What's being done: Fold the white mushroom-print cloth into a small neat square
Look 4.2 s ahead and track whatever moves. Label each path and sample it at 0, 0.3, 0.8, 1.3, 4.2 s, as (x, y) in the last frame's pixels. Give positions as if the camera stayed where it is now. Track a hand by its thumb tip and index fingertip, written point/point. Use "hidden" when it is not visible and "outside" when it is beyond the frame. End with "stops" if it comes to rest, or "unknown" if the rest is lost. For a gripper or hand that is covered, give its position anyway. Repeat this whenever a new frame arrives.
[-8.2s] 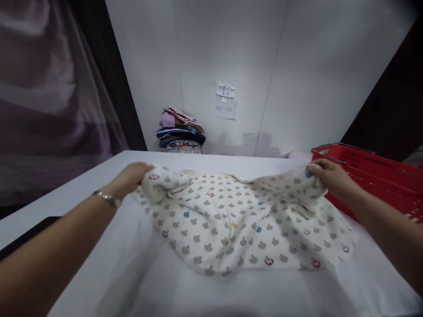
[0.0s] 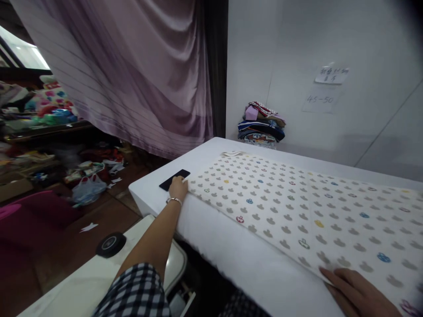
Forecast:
white mushroom-print cloth: (301, 207) (304, 207) (306, 204) (293, 201) (298, 210)
left hand: (186, 181)/(185, 179) (197, 191)/(202, 187) (200, 196)/(205, 195) (223, 202)/(226, 198) (238, 198)/(236, 190)
right hand: (334, 295)/(319, 271) (330, 288)/(318, 270) (295, 252)/(288, 251) (287, 248)/(284, 248) (342, 264)/(332, 236)

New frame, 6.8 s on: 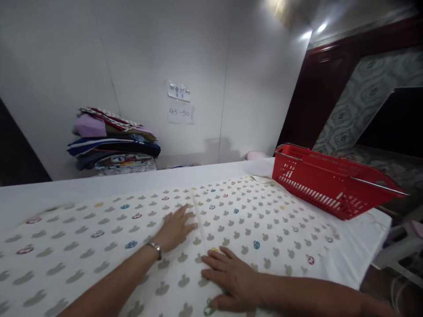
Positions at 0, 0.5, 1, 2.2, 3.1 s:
left hand: (193, 224)/(191, 214) (196, 230)/(198, 215) (190, 236)/(196, 217) (188, 239)/(194, 218) (197, 232)/(198, 216)
right hand: (217, 315)/(202, 274) (265, 192)/(263, 189) unknown

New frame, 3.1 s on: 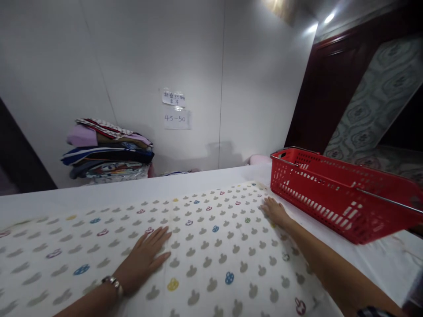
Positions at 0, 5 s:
white mushroom-print cloth: (169, 247) (153, 256)
left hand: (167, 255)/(173, 235) (49, 225)/(45, 223)

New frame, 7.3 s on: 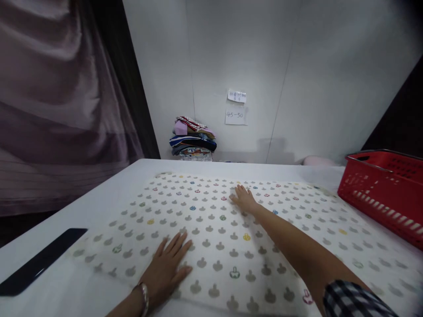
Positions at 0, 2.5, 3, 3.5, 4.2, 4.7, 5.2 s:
right hand: (231, 197)/(235, 189) (267, 180)/(268, 175) (272, 198)/(272, 193) (285, 240)/(277, 229) (365, 296)/(352, 274) (412, 272)/(420, 270) (422, 276)/(420, 268)

